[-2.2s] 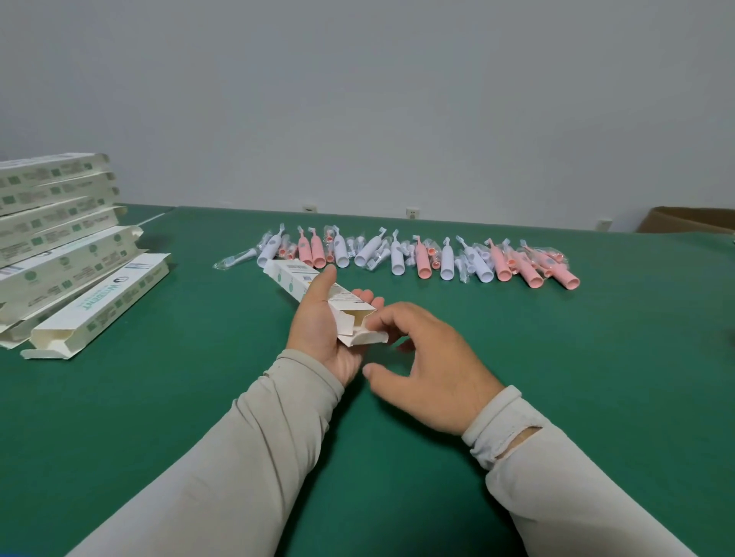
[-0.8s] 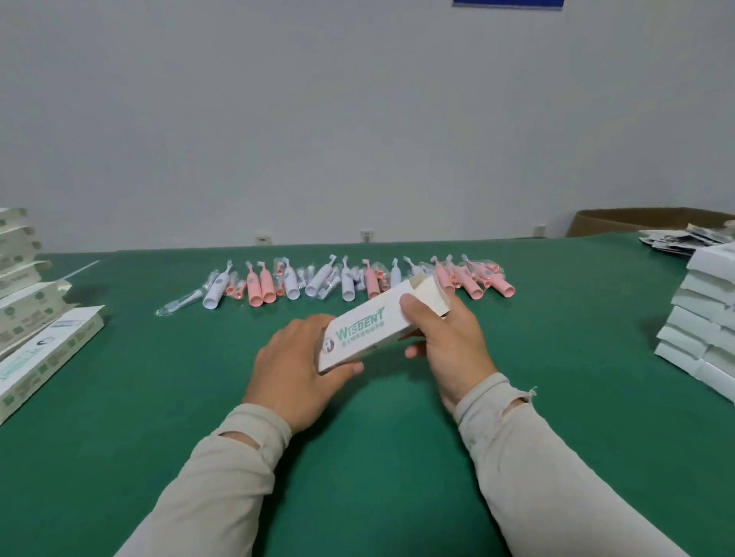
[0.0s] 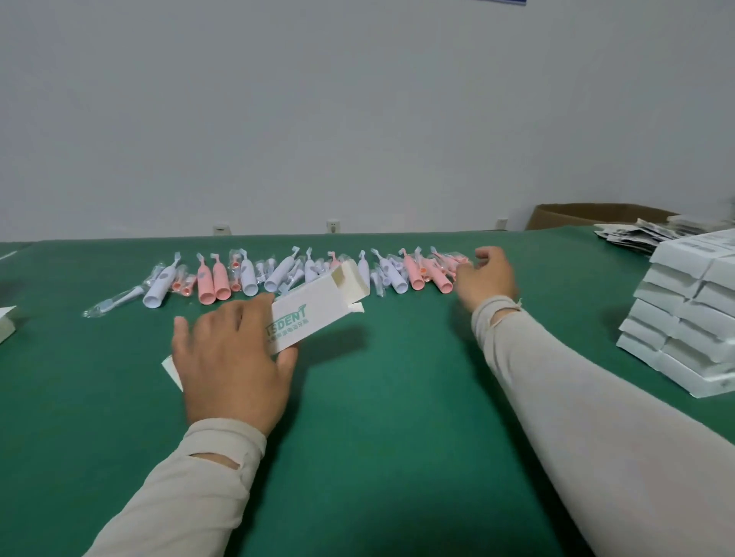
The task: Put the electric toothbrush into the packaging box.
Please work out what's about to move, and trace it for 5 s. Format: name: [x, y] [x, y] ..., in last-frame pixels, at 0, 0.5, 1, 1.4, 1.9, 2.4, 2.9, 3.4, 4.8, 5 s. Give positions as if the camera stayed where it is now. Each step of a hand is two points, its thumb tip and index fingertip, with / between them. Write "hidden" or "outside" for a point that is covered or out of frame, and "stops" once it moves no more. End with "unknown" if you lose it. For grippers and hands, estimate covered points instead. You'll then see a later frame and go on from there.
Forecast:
white Wisdent toothbrush box: [276, 323] [272, 330] [275, 329] [283, 336] [285, 328] [287, 326] [253, 335] [264, 335] [267, 344] [279, 345]
pink electric toothbrush: [457, 268] [448, 262] [491, 277] [479, 287] [472, 287] [503, 322] [380, 409] [438, 328] [353, 334] [354, 353]
wrapped pink brush head: hidden hidden hidden hidden hidden hidden [369, 378] [368, 410] stops
left hand: [285, 351]/[265, 312] [293, 357]/[271, 309] [292, 343]/[269, 309] [296, 365]/[279, 318] [299, 355]/[281, 311] [299, 352]/[281, 311] [261, 362]/[245, 316] [276, 356]/[261, 311] [276, 366]/[266, 314] [285, 367]/[278, 315]
right hand: [465, 265]/[469, 252] [452, 261]/[445, 254] [482, 289]/[499, 289] [475, 284]/[486, 302] [459, 287]/[487, 288] [493, 320]/[510, 331] [355, 376]/[387, 389] [432, 289]/[419, 309] [408, 312]/[416, 297] [370, 328]/[374, 337]

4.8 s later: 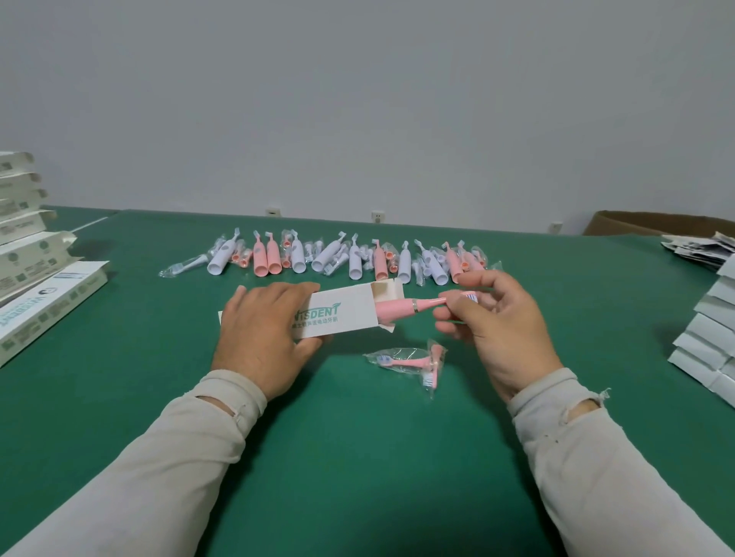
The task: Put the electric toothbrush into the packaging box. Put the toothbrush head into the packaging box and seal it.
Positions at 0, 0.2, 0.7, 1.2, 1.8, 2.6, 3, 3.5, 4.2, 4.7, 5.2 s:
white Wisdent toothbrush box: [312, 314] [323, 316] [334, 317] [337, 314] [335, 314] [305, 286] [333, 304] [348, 313] [345, 315] [346, 318] [321, 299]
wrapped pink brush head: [402, 361] [402, 361] [402, 361] [402, 361] [402, 361] [387, 335] [455, 284] [451, 288] [432, 293] hidden hidden
left hand: [319, 335]/[314, 287] [326, 336]/[324, 288] [334, 343]/[334, 292] [337, 348]/[322, 286] [329, 342]/[316, 306] [298, 315]/[271, 291] [318, 328]/[299, 298] [336, 338]/[318, 303] [336, 339]/[321, 302] [339, 340]/[322, 305] [314, 325]/[289, 296]
right hand: [446, 298]/[455, 285] [409, 307]/[411, 316] [404, 317]/[396, 313] [388, 326]/[388, 308] [401, 326]/[405, 268] [385, 336]/[382, 327] [462, 275]/[468, 256] [468, 284]/[479, 274] [439, 292]/[446, 281] [430, 279]/[405, 278] [416, 359]/[434, 348]

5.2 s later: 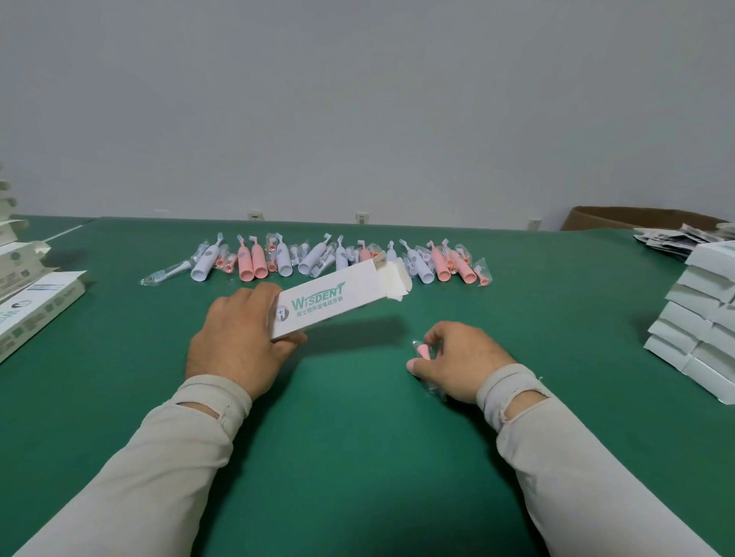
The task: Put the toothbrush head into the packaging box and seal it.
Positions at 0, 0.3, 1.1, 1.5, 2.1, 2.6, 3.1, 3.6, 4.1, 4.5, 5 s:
white Wisdent toothbrush box: [310, 302] [309, 300] [327, 309] [339, 317] [330, 313] [329, 314] [331, 310] [333, 311] [338, 314] [397, 320] [447, 365]
wrapped pink brush head: [427, 362] [432, 369] [429, 292] hidden hidden hidden hidden hidden hidden hidden hidden
left hand: [304, 328]/[277, 300] [303, 326]/[277, 299] [307, 330]/[290, 296] [317, 340]/[303, 301] [318, 337]/[300, 299] [320, 341]/[301, 302] [322, 336]/[301, 300] [321, 336]/[300, 298] [323, 337]/[304, 299] [340, 360]/[341, 307] [383, 389]/[380, 339]
right hand: [407, 358]/[424, 346] [429, 386]/[454, 382] [446, 292]/[440, 292] [406, 319]/[402, 294] [411, 307]/[413, 258] [406, 300]/[395, 276] [400, 295]/[410, 273] [411, 295]/[412, 290] [415, 299]/[415, 308] [449, 299]/[451, 292] [407, 376]/[411, 364]

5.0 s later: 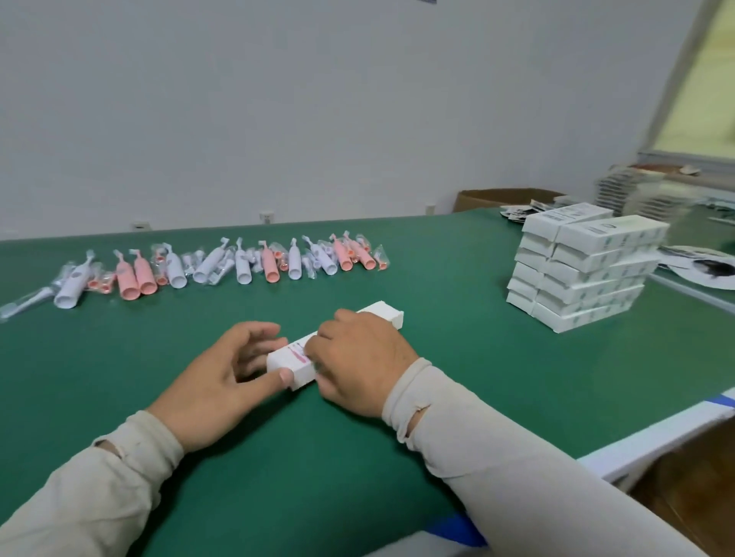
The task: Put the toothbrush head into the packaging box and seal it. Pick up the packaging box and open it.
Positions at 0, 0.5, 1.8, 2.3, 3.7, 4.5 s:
white Wisdent toothbrush box: [335, 342] [476, 322] [468, 315] stops
white Wisdent toothbrush box: outside outside outside outside [120, 269] [139, 318]
left hand: [288, 378]/[282, 333] [290, 376]/[291, 351] [278, 358]/[278, 343] [196, 326]/[187, 325] [132, 266]/[144, 257] [151, 274]/[182, 289]
right hand: [312, 362]/[316, 351] [422, 326]/[445, 328] [365, 318]/[389, 308] [232, 360]/[235, 352] [242, 296]/[232, 314] [227, 328]/[233, 335]

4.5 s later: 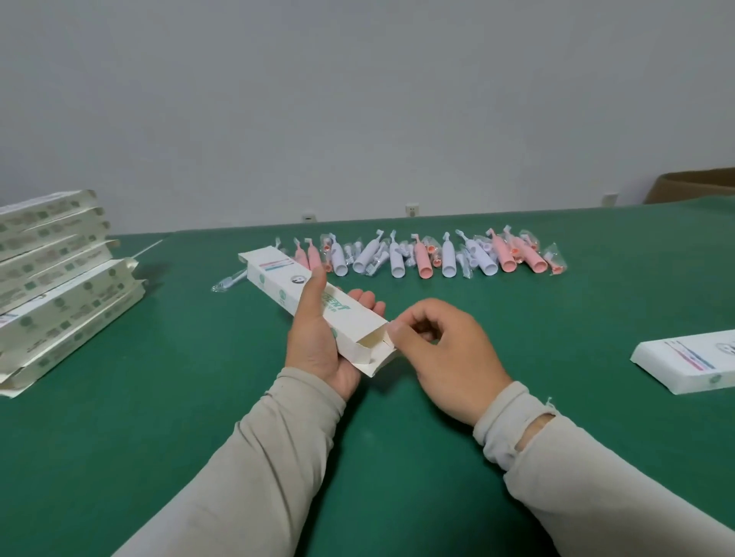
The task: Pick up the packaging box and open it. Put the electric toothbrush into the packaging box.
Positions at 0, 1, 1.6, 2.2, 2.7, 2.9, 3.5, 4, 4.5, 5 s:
white Wisdent toothbrush box: [318, 307] [330, 302] [322, 299] [353, 239] [415, 294] [419, 297] [416, 296] [415, 297] [422, 305] [412, 294]
left hand: [328, 265]/[349, 280] [362, 271]/[379, 289] [348, 270]/[373, 288] [397, 288]/[362, 276] [405, 332]/[366, 303] [405, 329]/[365, 313] [401, 329]/[364, 311] [400, 333]/[364, 308] [403, 342]/[368, 310] [402, 330]/[364, 309]
right hand: [389, 325]/[394, 334] [378, 339]/[390, 349] [388, 338]/[378, 334] [412, 309]/[416, 308] [481, 280]/[461, 281] [473, 283]/[472, 269] [480, 275]/[471, 275] [478, 277]/[469, 293] [477, 319]/[459, 265] [502, 284]/[497, 267]

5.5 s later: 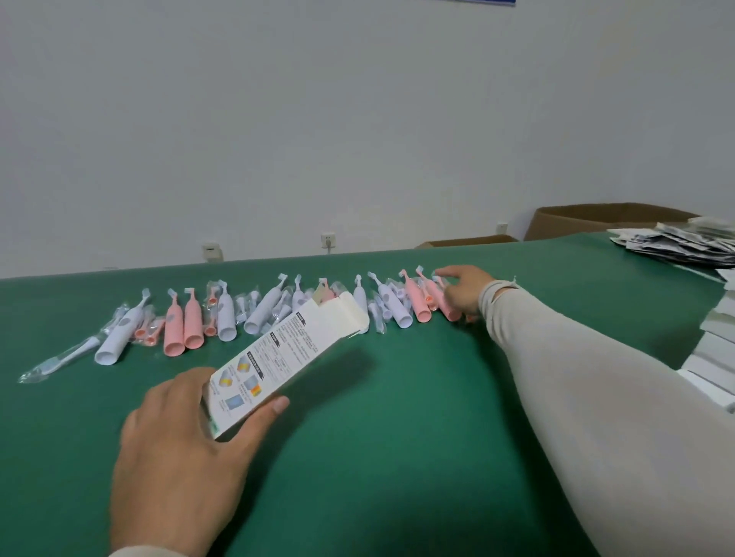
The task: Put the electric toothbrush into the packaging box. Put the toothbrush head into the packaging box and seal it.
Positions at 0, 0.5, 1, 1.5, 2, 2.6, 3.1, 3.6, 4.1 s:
white Wisdent toothbrush box: [276, 362] [272, 363] [270, 359] [258, 390] [265, 380] [273, 393] [276, 392] [291, 420] [292, 416]
pink electric toothbrush: [442, 299] [453, 301] [476, 305] [392, 465] [446, 373] [395, 370] [353, 394] hidden hidden
wrapped pink brush head: hidden hidden hidden [345, 450] [360, 457] stops
wrapped pink brush head: hidden hidden hidden [380, 511] [417, 531] stops
left hand: [282, 400]/[229, 384] [282, 400]/[232, 381] [277, 400]/[231, 391] [254, 442]/[196, 424] [245, 433]/[209, 382] [257, 445]/[224, 392] [257, 442]/[223, 390] [267, 453]/[242, 392] [265, 456]/[242, 391]
right hand: [456, 298]/[435, 270] [446, 297]/[448, 283] [466, 305]/[465, 290] [359, 425]/[364, 434] [449, 319]/[430, 328] [421, 346]/[418, 336] [397, 372]/[387, 367] [375, 419]/[356, 417] [378, 414]/[344, 432]

